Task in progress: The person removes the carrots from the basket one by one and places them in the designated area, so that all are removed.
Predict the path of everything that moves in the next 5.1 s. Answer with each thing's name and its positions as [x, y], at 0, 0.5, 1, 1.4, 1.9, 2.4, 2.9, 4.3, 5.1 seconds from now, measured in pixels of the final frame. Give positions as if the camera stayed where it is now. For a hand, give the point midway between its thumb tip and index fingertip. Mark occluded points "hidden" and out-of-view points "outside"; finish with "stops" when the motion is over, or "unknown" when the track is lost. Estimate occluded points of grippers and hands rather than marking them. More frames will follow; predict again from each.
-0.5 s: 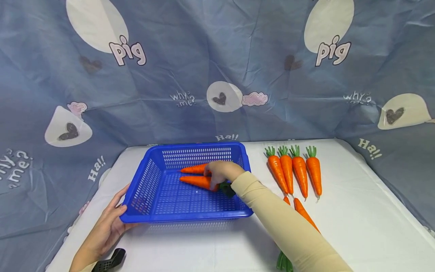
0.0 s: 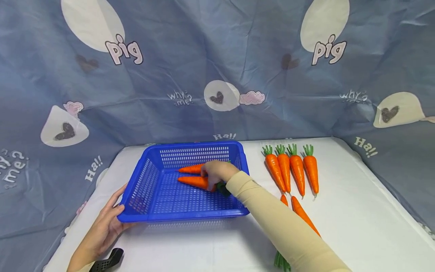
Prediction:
orange toy carrot: [200, 182] [201, 182] [203, 178] [204, 174] [208, 166] [216, 159] [230, 154] [272, 163] [295, 179]
right hand: [201, 186] [202, 186] [202, 180] [203, 176] [207, 169] [216, 163] [229, 158] [271, 167] [295, 181]

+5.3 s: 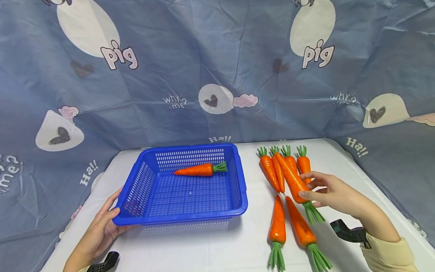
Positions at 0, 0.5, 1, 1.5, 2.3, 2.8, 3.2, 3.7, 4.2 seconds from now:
orange toy carrot: [294, 183] [308, 199] [315, 209] [315, 216] stops
right hand: [295, 186] [307, 200] [314, 211] [314, 220] [313, 223] [310, 221] [310, 220] [313, 219] [316, 218]

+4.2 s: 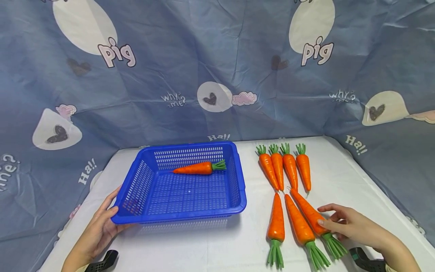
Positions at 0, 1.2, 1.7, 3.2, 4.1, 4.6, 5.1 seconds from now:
right hand: [314, 216] [252, 158] [222, 150] [191, 169] [195, 176] stops

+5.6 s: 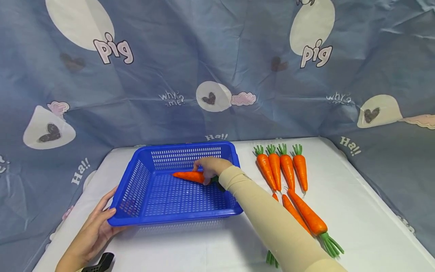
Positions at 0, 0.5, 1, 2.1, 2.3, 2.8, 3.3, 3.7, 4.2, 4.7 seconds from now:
orange toy carrot: [196, 177] [196, 177] [197, 177] [202, 165] [203, 159] [217, 146] [237, 135] [256, 140] [279, 146] [300, 163]
right hand: [195, 179] [196, 179] [196, 179] [196, 166] [198, 160] [211, 147] [232, 137] [251, 141] [274, 149] [297, 164]

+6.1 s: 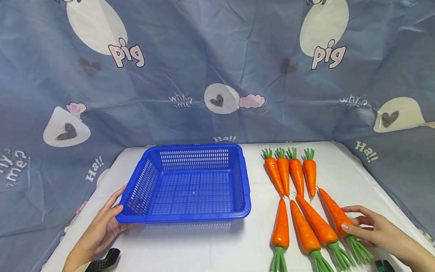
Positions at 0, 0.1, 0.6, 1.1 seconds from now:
orange toy carrot: [339, 218] [338, 219] [335, 220] [330, 220]
right hand: [338, 217] [337, 218] [332, 221] [328, 221]

